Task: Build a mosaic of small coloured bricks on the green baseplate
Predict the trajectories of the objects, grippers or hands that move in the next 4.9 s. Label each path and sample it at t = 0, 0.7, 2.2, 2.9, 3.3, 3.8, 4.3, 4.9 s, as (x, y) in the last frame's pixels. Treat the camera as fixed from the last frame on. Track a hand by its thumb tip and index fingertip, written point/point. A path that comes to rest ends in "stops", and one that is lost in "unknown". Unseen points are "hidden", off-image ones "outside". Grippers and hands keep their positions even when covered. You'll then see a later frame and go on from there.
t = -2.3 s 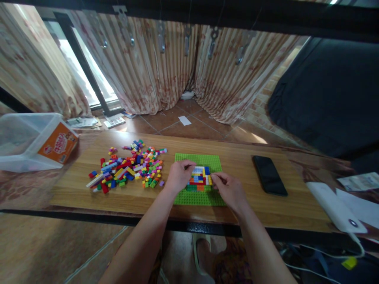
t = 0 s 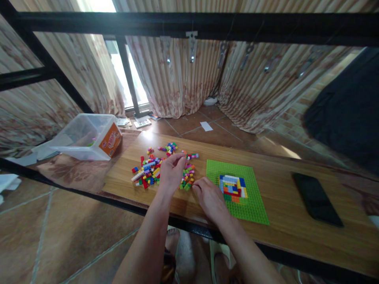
small light blue brick: hidden hidden (194, 156) (196, 156) (197, 156) (226, 176) (230, 177) (242, 175)
left hand: (185, 159)/(188, 155) (214, 171)/(218, 167) (220, 185)/(223, 172) (195, 158)/(198, 150) (193, 158)/(194, 158) (223, 179)/(222, 177) (230, 176)/(225, 175) (213, 177)/(215, 179)
right hand: (195, 186)/(192, 189) (225, 172)/(219, 172) (226, 173)/(222, 179) (225, 174)/(222, 177) (229, 172)/(226, 176) (229, 175)/(225, 172) (233, 178)/(228, 176) (240, 177)/(240, 176)

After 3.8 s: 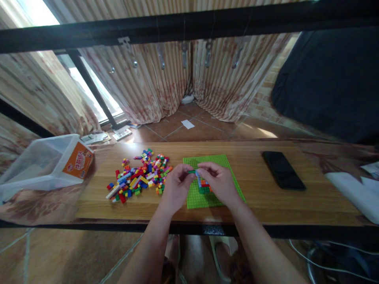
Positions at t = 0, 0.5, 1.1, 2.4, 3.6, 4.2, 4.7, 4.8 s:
blue square brick: hidden hidden hidden hidden (161, 168) (181, 170) stops
small yellow brick: hidden hidden hidden hidden (176, 174) (184, 176) (215, 172) (212, 173)
small light blue brick: (196, 172) (198, 172) (213, 167) hidden hidden hidden hidden hidden
left hand: (195, 175)/(194, 174) (198, 172)/(196, 171) (188, 175)/(191, 177) (173, 177)/(177, 173) (164, 172)/(166, 167) (185, 174)/(184, 170) (183, 169)/(183, 168) (185, 170)/(184, 169)
right hand: (198, 171)/(196, 169) (201, 173)/(198, 172) (212, 169)/(212, 168) (182, 186)/(181, 187) (180, 174)/(178, 174) (182, 177)/(183, 176) (218, 171)/(215, 172) (214, 172)/(211, 174)

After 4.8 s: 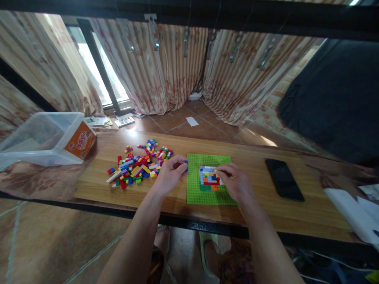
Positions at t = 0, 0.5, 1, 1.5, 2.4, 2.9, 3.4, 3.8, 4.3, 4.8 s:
blue square brick: (186, 162) (185, 162) (188, 166) (190, 173) hidden hidden hidden (194, 176) (191, 169) (205, 185)
small yellow brick: (216, 171) (212, 173) (204, 171) stops
left hand: (190, 165)/(189, 164) (190, 165)/(189, 164) (190, 170)/(192, 166) (191, 176)/(195, 170) (196, 184)/(206, 173) (198, 185)/(207, 174) (197, 184)/(206, 177) (195, 176)/(200, 174) (195, 174)/(192, 171) (208, 181)/(203, 188)
right hand: (218, 172)/(214, 173) (214, 171)/(210, 173) (206, 170)/(203, 171) (203, 168)/(201, 170) (207, 169)/(205, 169) unknown

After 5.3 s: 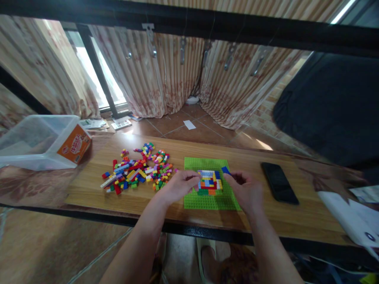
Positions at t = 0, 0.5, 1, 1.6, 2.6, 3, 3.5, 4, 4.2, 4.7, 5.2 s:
blue square brick: (226, 170) (211, 178) stops
small light blue brick: hidden (176, 182) (176, 182) (176, 182) (176, 182) (176, 182) (186, 179) (210, 185) stops
left hand: (201, 179)/(204, 184) (207, 189)/(213, 191) (210, 190)/(215, 185) (210, 191)/(218, 185) (175, 175)/(180, 174) (170, 184)/(180, 180) (186, 180)/(188, 182) (210, 185)/(212, 188) (211, 186)/(212, 188) (212, 185)/(211, 184) (212, 184)/(211, 183)
right hand: (224, 174)/(227, 177) (210, 183)/(216, 187) (220, 174)/(221, 179) (213, 175)/(217, 177) (221, 171)/(220, 176) (223, 170)/(221, 174) (226, 170)/(223, 173) (224, 172)/(221, 173) (223, 172)/(220, 174) (221, 173)/(218, 175) (214, 180)/(214, 177)

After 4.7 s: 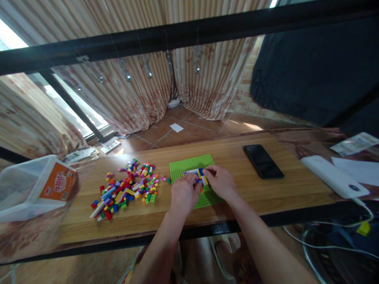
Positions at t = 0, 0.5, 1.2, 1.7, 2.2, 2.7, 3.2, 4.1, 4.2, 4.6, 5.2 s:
small green brick: (169, 181) (169, 181) (169, 181) (169, 181) (169, 181) (187, 181) (179, 176) (182, 180) (182, 180) (186, 181) (189, 179)
left hand: (199, 184)/(198, 184) (199, 183)/(198, 183) (161, 179)/(164, 179) (162, 183)/(170, 179) (166, 184)/(170, 184) (191, 185)/(191, 187) (183, 180)/(182, 181) (184, 186)/(185, 187) (184, 186)/(185, 187) (187, 186)/(189, 187) (191, 185)/(192, 183)
right hand: (205, 170)/(203, 173) (201, 178)/(201, 175) (205, 170)/(204, 175) (205, 172)/(206, 175) (203, 172)/(203, 174) (190, 181)/(188, 182) (207, 174)/(208, 174) (201, 185)/(202, 186) (201, 185)/(203, 185) (199, 184)/(205, 184) (209, 170)/(210, 177)

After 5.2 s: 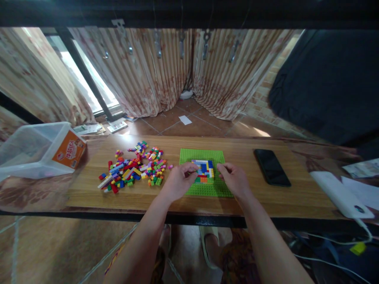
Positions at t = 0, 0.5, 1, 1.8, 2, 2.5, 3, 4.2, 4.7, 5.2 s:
small pink brick: (171, 167) (171, 167) (171, 167) (171, 167) (171, 167) (171, 167) (171, 167) (172, 168) (193, 171) (198, 168)
left hand: (198, 175)/(200, 174) (199, 176)/(202, 176) (196, 172)/(200, 172) (199, 165)/(201, 165) (199, 165)/(201, 166) (200, 169)/(203, 168) (186, 170)/(193, 156) (170, 168)/(171, 167) (189, 172)/(192, 173) (199, 170)/(199, 172)
right hand: (218, 165)/(217, 172) (216, 166)/(214, 172) (216, 166)/(214, 172) (215, 168)/(213, 171) (215, 168)/(213, 172) (213, 168)/(211, 173) (214, 166)/(215, 165) (206, 175)/(210, 166) (199, 171)/(197, 167) (199, 170)/(197, 168)

